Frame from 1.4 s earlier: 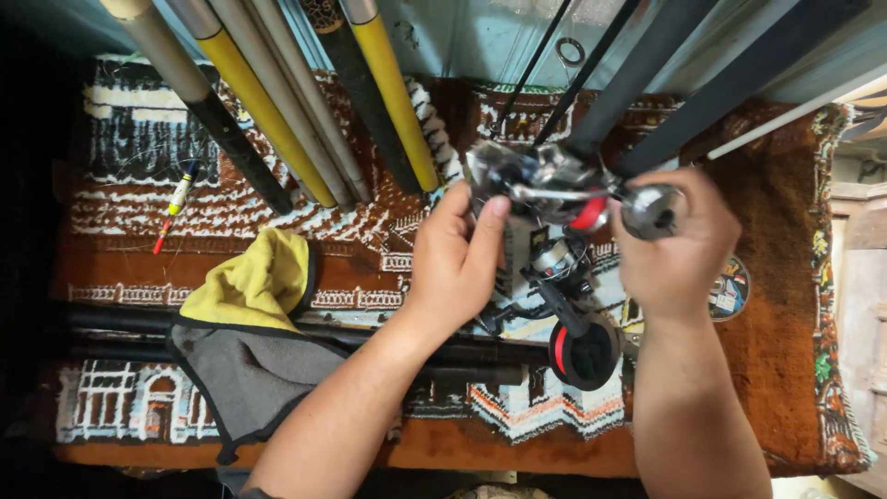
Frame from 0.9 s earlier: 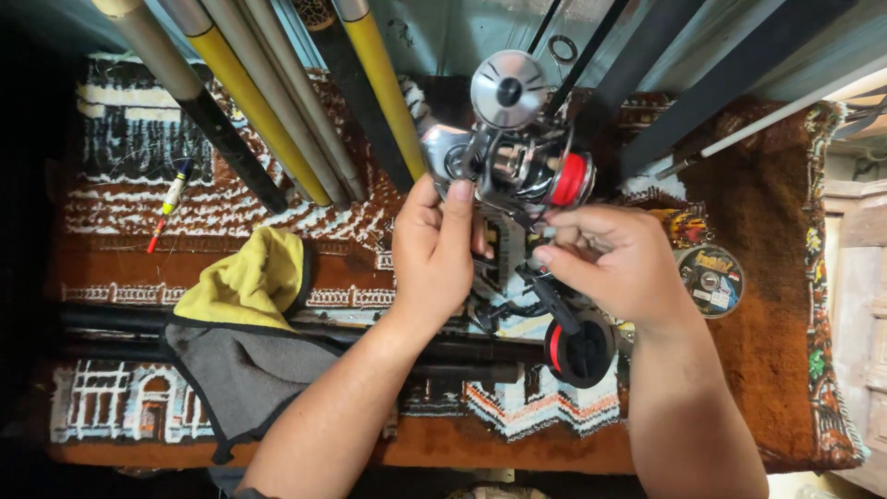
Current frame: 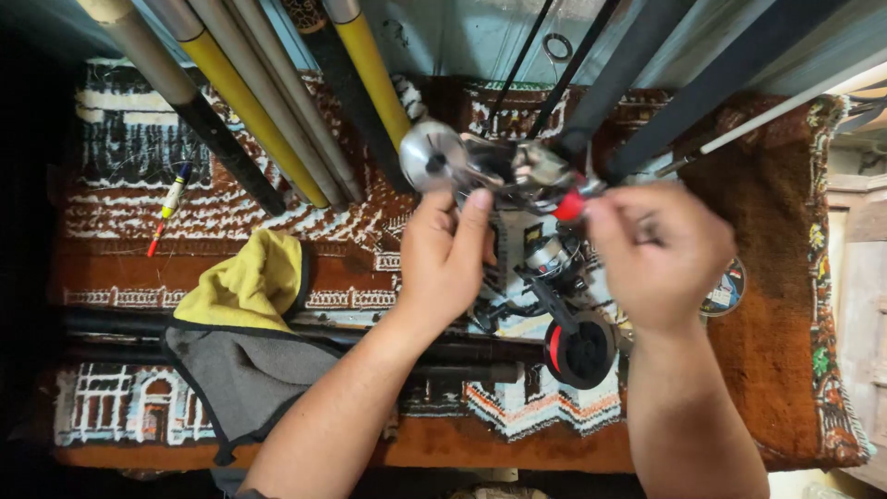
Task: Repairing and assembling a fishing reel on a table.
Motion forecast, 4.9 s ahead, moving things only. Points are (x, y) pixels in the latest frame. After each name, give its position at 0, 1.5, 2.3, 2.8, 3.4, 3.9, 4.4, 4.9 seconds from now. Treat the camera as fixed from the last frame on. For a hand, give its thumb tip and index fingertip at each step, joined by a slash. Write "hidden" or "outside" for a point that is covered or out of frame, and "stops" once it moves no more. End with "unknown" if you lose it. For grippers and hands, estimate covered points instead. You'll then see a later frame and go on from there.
silver spinning reel with red line: (520, 173) (519, 181) (508, 173) (493, 164) (517, 176) (524, 193) (537, 200) (537, 190)
left hand: (484, 196)/(481, 224) (470, 195)/(486, 205) (463, 188)/(478, 203) (451, 180)/(468, 197) (470, 190)/(487, 206) (486, 206)/(497, 230) (498, 213)/(504, 221) (496, 211)/(497, 219)
right hand: (602, 191)/(606, 205) (554, 222)/(552, 216) (550, 226)/(581, 241) (516, 243)/(526, 248) (567, 217)/(560, 224) (596, 183)/(573, 167) (604, 174)/(598, 157) (609, 177)/(634, 175)

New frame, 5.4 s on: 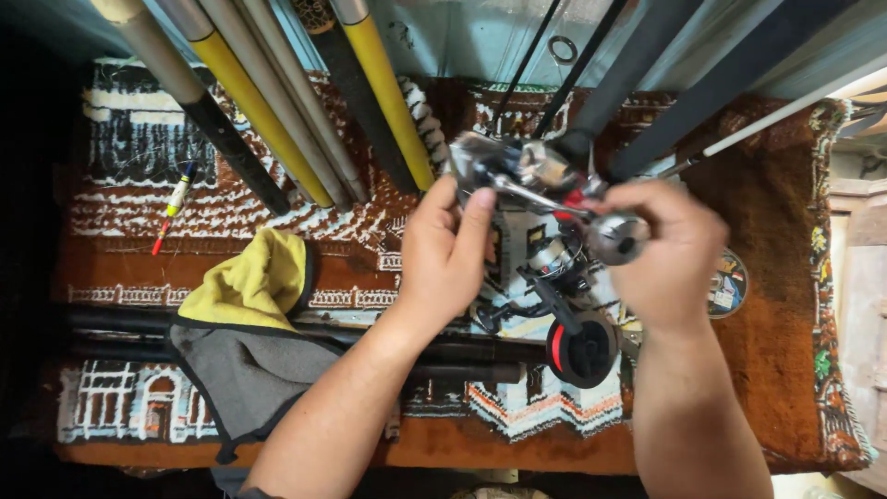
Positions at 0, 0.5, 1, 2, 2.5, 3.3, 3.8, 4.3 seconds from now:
silver spinning reel with red line: (527, 173) (511, 169) (514, 163) (524, 171) (536, 187) (511, 164) (545, 199) (548, 205)
left hand: (483, 192)/(492, 201) (467, 182)/(482, 188) (459, 174)/(479, 189) (484, 182)/(499, 212) (487, 194)/(504, 207) (454, 189)/(472, 200) (500, 212)/(509, 223) (506, 213)/(514, 226)
right hand: (588, 212)/(601, 207) (542, 233)/(549, 241) (540, 234)/(536, 235) (553, 234)/(574, 226) (581, 190)/(582, 168) (520, 246)/(565, 252) (586, 209)/(593, 179) (609, 180)/(635, 167)

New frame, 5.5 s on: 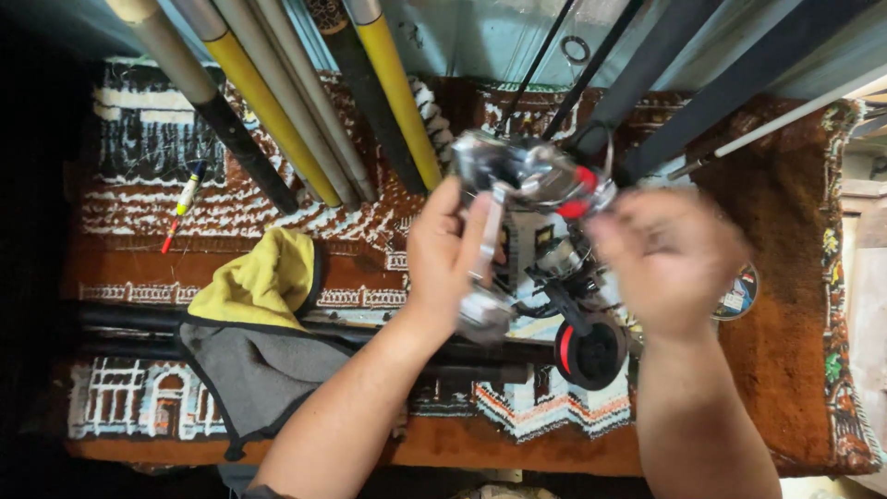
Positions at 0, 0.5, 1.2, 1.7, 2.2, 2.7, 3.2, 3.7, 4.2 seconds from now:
silver spinning reel with red line: (534, 176) (538, 184) (507, 163) (534, 276) (455, 326) (463, 377) (486, 420) (482, 428) (478, 437)
left hand: (490, 199)/(500, 195) (490, 199)/(504, 208) (461, 179)/(480, 193) (492, 288)/(488, 293) (408, 349)/(427, 368) (431, 382)/(445, 402) (436, 435)/(454, 456) (434, 448)/(449, 463) (426, 454)/(444, 464)
right hand: (608, 208)/(618, 217) (659, 170)/(678, 150) (519, 246)/(532, 254) (593, 238)/(588, 233) (491, 423)/(501, 431) (502, 416)/(521, 413) (520, 443)/(515, 457) (535, 417)/(551, 421) (531, 411)/(520, 405)

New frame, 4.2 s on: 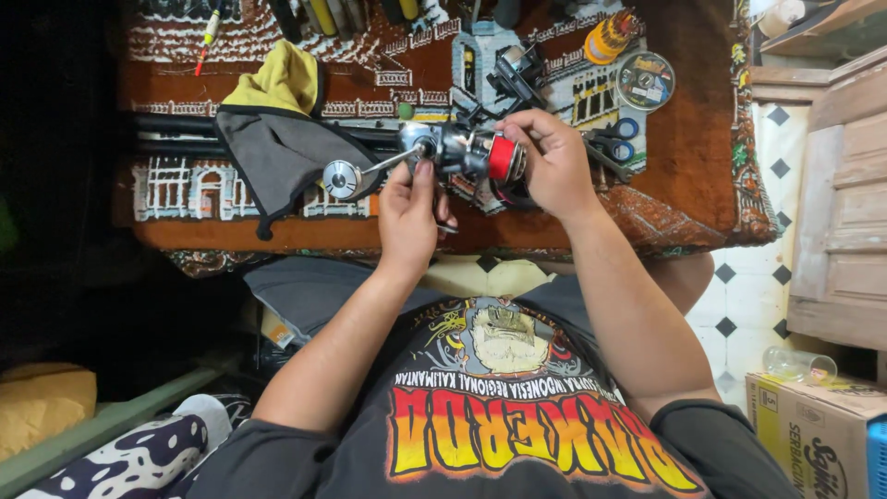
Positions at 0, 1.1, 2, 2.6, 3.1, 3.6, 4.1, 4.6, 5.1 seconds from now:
silver spinning reel with red line: (464, 151) (459, 129) (484, 149) (469, 142) (465, 134) (488, 160) (476, 157) stops
left hand: (423, 162)/(438, 181) (415, 151)/(432, 157) (451, 164)/(463, 175) (437, 162)/(451, 171) (427, 154)/(444, 169) (450, 170)/(463, 185) (445, 166)/(459, 182) (457, 177)/(465, 189) (446, 171)/(457, 176)
right hand: (506, 125)/(498, 123) (488, 192)/(488, 179) (536, 141)/(543, 150) (513, 170)/(514, 170) (495, 203)/(497, 192) (533, 170)/(524, 167) (526, 189)/(555, 133) (538, 174)/(551, 168) (496, 220)/(503, 216)

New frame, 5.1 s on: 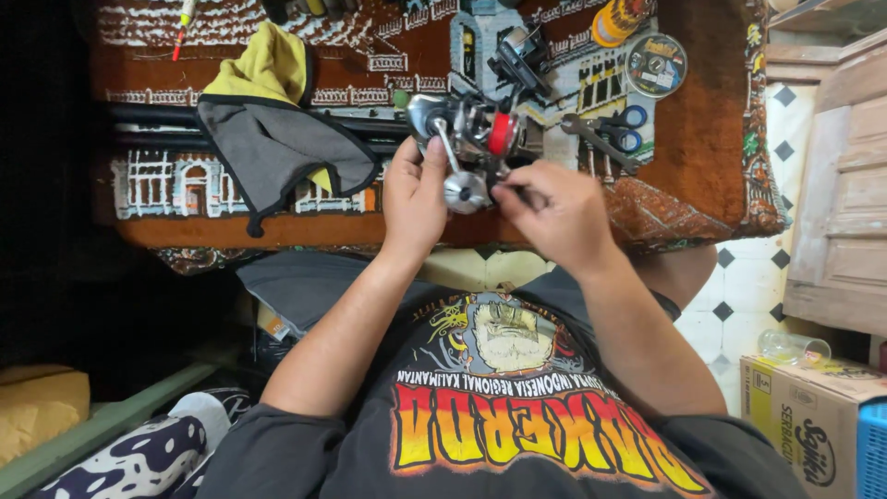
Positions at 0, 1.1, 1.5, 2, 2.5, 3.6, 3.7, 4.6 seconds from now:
silver spinning reel with red line: (467, 125) (451, 112) (463, 123) (467, 117) (488, 141) (459, 115) (461, 112) (487, 129)
black plastic spool of red fishing line: (515, 187) (515, 187) (515, 187) (515, 187) (515, 187) (553, 171) (553, 168) (577, 135)
left hand: (435, 139)/(448, 144) (419, 130)/(437, 144) (438, 142)/(451, 149) (422, 133)/(440, 153) (442, 149)/(457, 165) (413, 134)/(439, 151) (415, 134)/(442, 149) (441, 151)/(456, 167)
right hand: (491, 191)/(498, 187) (489, 160)/(497, 150) (527, 126)/(538, 142) (497, 190)/(503, 176) (539, 117)/(543, 98) (539, 175)/(533, 155) (559, 148)/(550, 124) (515, 210)/(529, 178)

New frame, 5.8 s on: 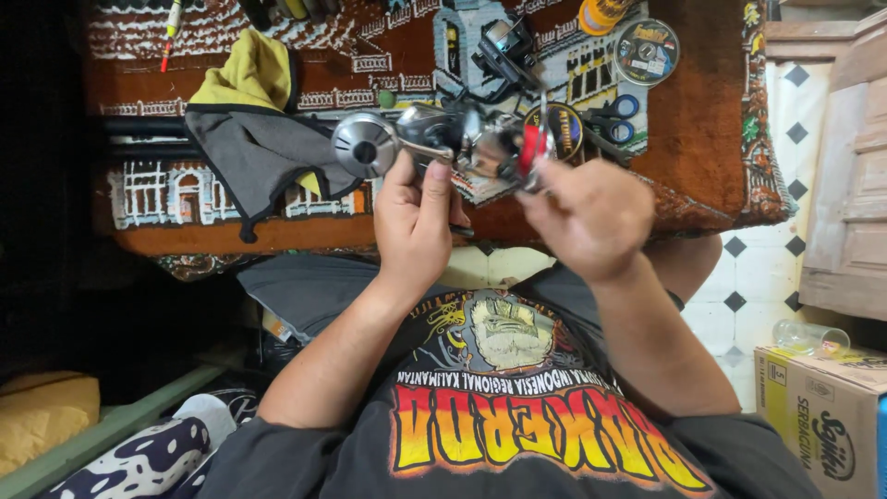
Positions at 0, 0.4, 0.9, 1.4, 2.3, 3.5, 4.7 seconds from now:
silver spinning reel with red line: (478, 140) (503, 133) (475, 139) (477, 150) (494, 164) (478, 113) (451, 60)
left hand: (438, 164)/(454, 166) (450, 150)/(466, 168) (431, 156)/(447, 167) (428, 176)/(444, 174) (455, 189)/(469, 197) (434, 134)/(451, 145) (409, 91)/(428, 107)
right hand: (525, 185)/(536, 164) (544, 153)/(548, 153) (505, 227)/(485, 205) (510, 207)/(499, 187) (556, 168)/(561, 146) (492, 166)/(509, 168) (488, 125)/(513, 137)

